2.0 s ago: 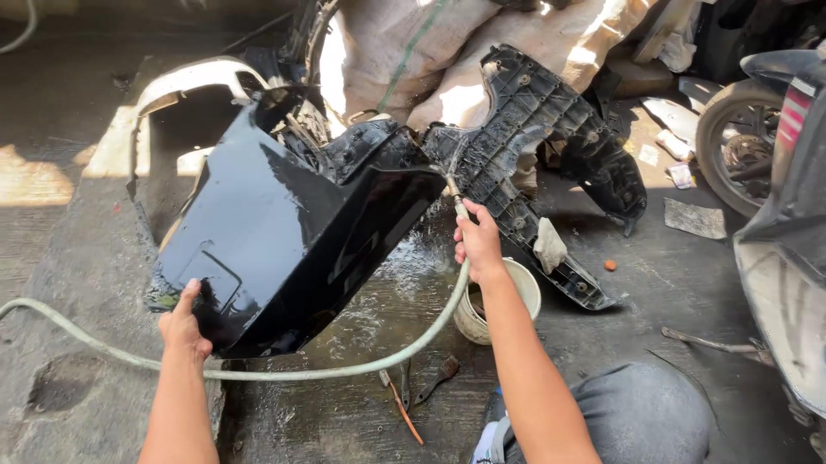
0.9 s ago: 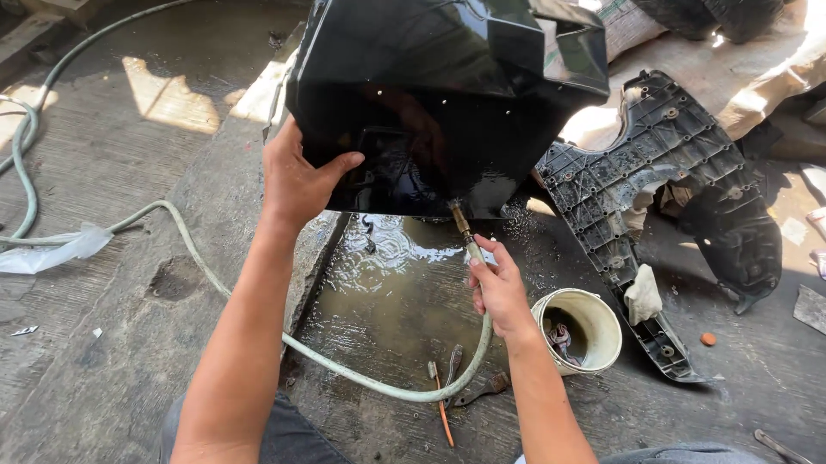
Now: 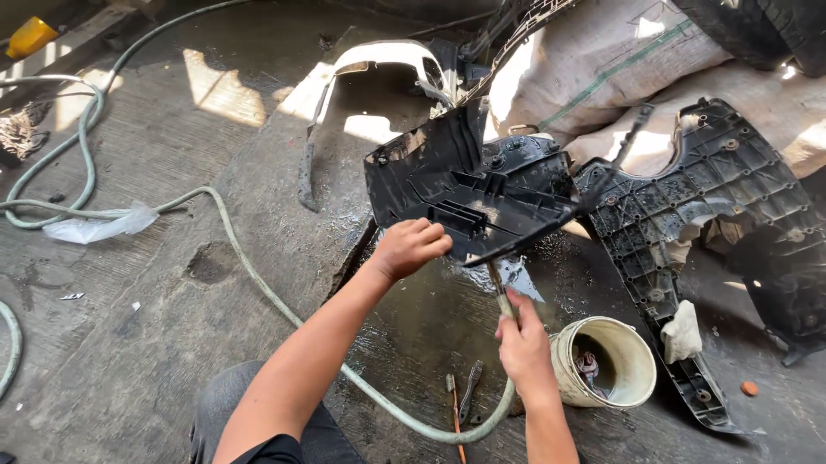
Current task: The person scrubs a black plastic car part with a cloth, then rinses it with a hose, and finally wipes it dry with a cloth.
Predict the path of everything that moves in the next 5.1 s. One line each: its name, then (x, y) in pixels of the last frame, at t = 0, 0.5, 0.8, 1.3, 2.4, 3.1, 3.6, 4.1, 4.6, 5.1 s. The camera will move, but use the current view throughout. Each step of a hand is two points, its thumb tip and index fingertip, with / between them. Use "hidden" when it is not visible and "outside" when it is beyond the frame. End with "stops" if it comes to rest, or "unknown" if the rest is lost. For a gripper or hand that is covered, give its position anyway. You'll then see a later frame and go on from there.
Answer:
glossy black plastic body panel: (471, 200) (474, 226) (468, 227) (459, 228) (454, 222) (458, 214) (467, 221) (468, 218) (465, 220) (456, 199)
pale green hose with metal nozzle: (265, 289) (266, 296) (265, 308) (300, 311) (303, 316) (286, 321) (266, 324) (265, 321) (265, 321) (274, 317)
left hand: (441, 245)/(445, 239) (430, 272)/(444, 266) (431, 272)/(442, 262) (439, 266)/(443, 265) (431, 263)/(435, 264) (426, 260)/(431, 257) (420, 259)/(421, 256) (419, 262)/(389, 254) (406, 257)/(395, 258) (397, 226)/(392, 233)
right hand: (508, 318)/(507, 294) (470, 357)/(464, 328) (472, 357)/(463, 328) (532, 247)/(536, 236) (512, 195)/(514, 205) (508, 287)/(502, 275) (453, 328)/(465, 295) (453, 311)/(467, 311) (445, 323)/(454, 323) (507, 296)/(512, 286)

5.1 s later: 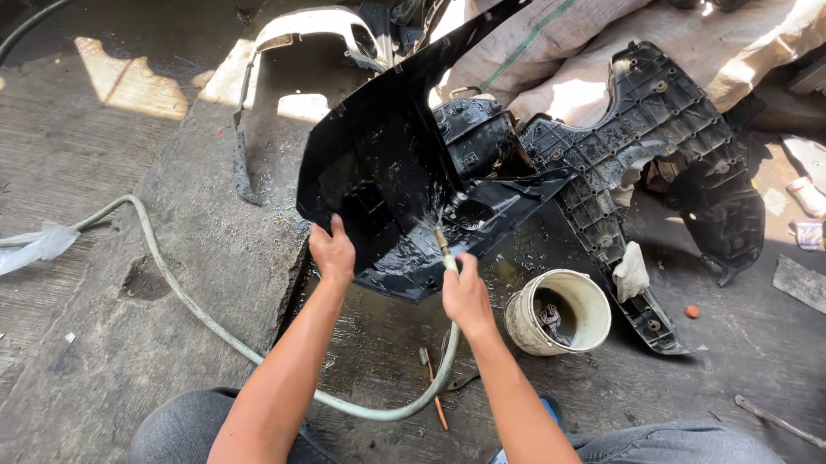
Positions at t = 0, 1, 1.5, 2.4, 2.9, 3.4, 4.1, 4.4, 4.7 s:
glossy black plastic body panel: (394, 180) (394, 186) (392, 185) (393, 178) (393, 191) (387, 194) (390, 202) (388, 195) (384, 197)
pale green hose with metal nozzle: (217, 329) (260, 298) (255, 292) (236, 312) (237, 322) (235, 321) (240, 315) (232, 306) (221, 310)
left hand: (338, 215)/(335, 223) (326, 216)/(331, 219) (327, 214)/(333, 219) (324, 200)/(330, 208) (317, 206)/(321, 214) (313, 206)/(319, 218) (316, 217)/(320, 223) (320, 209)/(324, 217) (319, 210)/(325, 221)
right hand: (452, 270)/(457, 259) (467, 151)/(466, 143) (461, 162)/(459, 152) (446, 273)/(445, 266) (474, 224)/(475, 220) (491, 242)/(493, 239) (476, 236)/(477, 229) (433, 271)/(435, 268) (423, 263)/(423, 286)

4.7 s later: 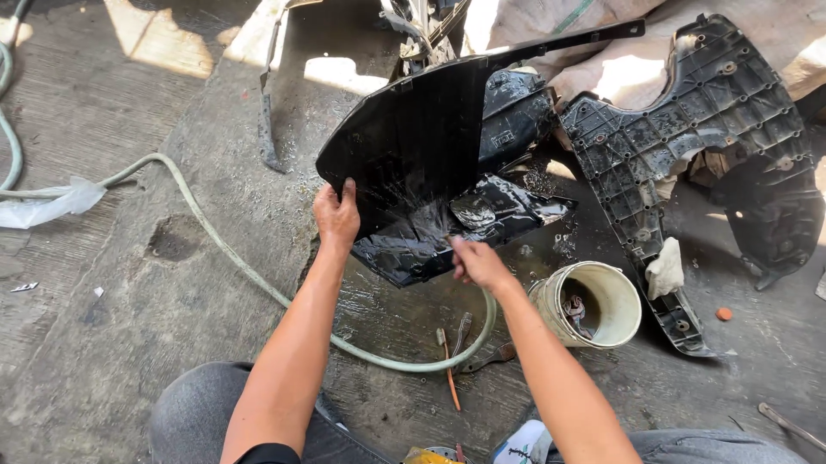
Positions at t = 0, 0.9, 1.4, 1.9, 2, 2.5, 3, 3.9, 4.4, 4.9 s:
glossy black plastic body panel: (419, 168) (411, 153) (434, 139) (419, 137) (400, 134) (350, 120) (352, 120) (491, 142) (440, 234) (443, 269)
pale green hose with metal nozzle: (252, 276) (268, 261) (235, 293) stops
white plastic bucket: (589, 305) (589, 305) (589, 305) (586, 297) (576, 296) (507, 279) (442, 270) (442, 270) hidden hidden
left hand: (351, 178)/(356, 190) (336, 170)/(342, 178) (338, 162)/(338, 181) (328, 144)/(333, 156) (312, 143)/(318, 152) (258, 150)/(267, 144) (264, 154)/(270, 160) (332, 149)/(325, 137) (316, 242)/(326, 211) (323, 303)/(350, 266)
right hand: (454, 240)/(452, 263) (470, 273)/(476, 263) (504, 286)/(506, 286) (615, 324)/(625, 317) (605, 324)/(614, 314) (541, 297)/(546, 282) (477, 261)/(496, 260) outside/(656, 48) (574, 220)/(574, 229) (558, 291)/(557, 305)

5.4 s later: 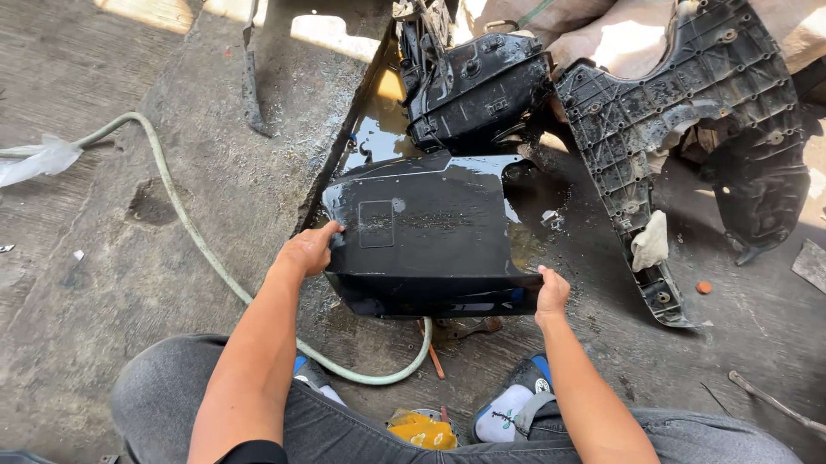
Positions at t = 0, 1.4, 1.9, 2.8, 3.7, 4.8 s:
glossy black plastic body panel: (432, 235) (424, 232) (404, 266) stops
off-white cloth: (649, 241) (649, 241) (649, 241) (636, 227) (688, 173) (422, 219)
left hand: (323, 248)/(338, 235) (367, 254)/(344, 217) (404, 203)/(403, 194) (626, 222)/(640, 211) (591, 204)/(625, 185) (439, 208)/(464, 185)
right hand: (540, 265)/(540, 278) (489, 247)/(506, 231) (466, 212)/(466, 213) (636, 237)/(648, 225) (700, 183)/(700, 181) (414, 248)/(395, 232)

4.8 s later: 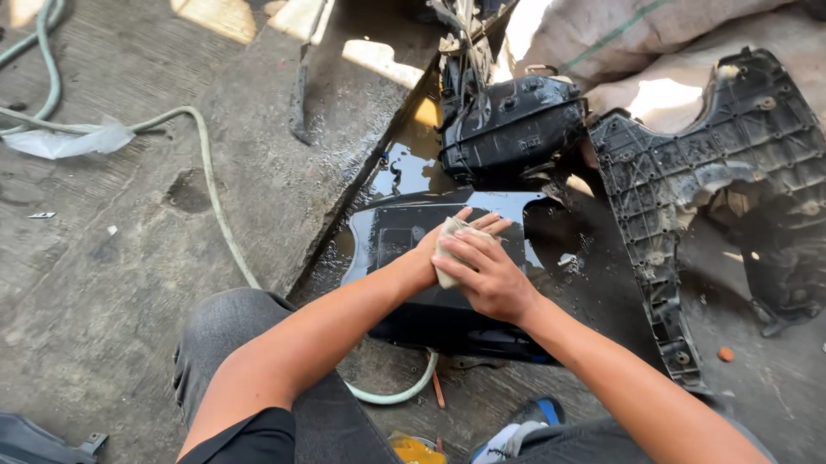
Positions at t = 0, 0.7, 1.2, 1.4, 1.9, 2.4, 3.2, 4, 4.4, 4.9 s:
off-white cloth: (458, 247) (476, 237) (484, 246) (510, 232) (457, 208) (498, 238) (488, 263) (521, 279) (559, 253) outside
left hand: (471, 241)/(499, 223) (464, 207)/(475, 195) (488, 232)/(496, 220) (501, 257)/(501, 204) (444, 205)/(453, 195) (484, 226)/(486, 208) (463, 249)/(479, 221) (502, 256)/(511, 254) (522, 283)/(540, 228) (822, 279)/outside
right hand: (449, 273)/(435, 254) (472, 235)/(463, 220) (489, 225)/(478, 204) (506, 218)/(497, 200) (521, 214)/(481, 223) (502, 228)/(492, 229) (500, 289)/(486, 268) (507, 291)/(498, 304) (542, 298)/(537, 301) (819, 289)/(783, 319)

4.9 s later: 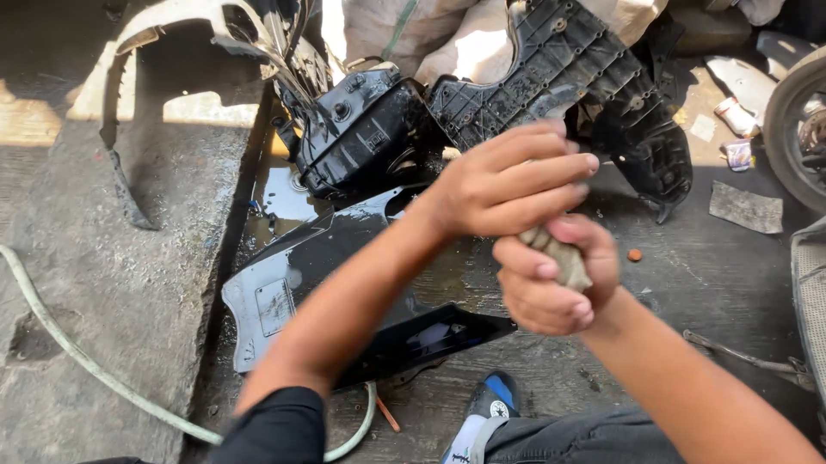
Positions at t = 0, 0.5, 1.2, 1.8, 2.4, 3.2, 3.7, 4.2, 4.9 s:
off-white cloth: (558, 251) (478, 213) (452, 238) (470, 206) (446, 230) (468, 223) (304, 285) (329, 288) (323, 282)
left hand: (571, 201)/(576, 177) (461, 205)/(457, 206) (439, 249)/(438, 239) (484, 185)/(488, 172) (436, 237)/(429, 240) (389, 209)/(386, 190) (289, 288)/(300, 292) (313, 298)/(298, 275) (304, 304)/(294, 258)
right hand: (567, 215)/(554, 255) (479, 235)/(483, 234) (459, 240)/(458, 229) (475, 208)/(483, 242) (459, 237)/(458, 235) (476, 239)/(483, 220) (343, 295)/(335, 290) (336, 284)/(328, 265) (340, 304)/(323, 252)

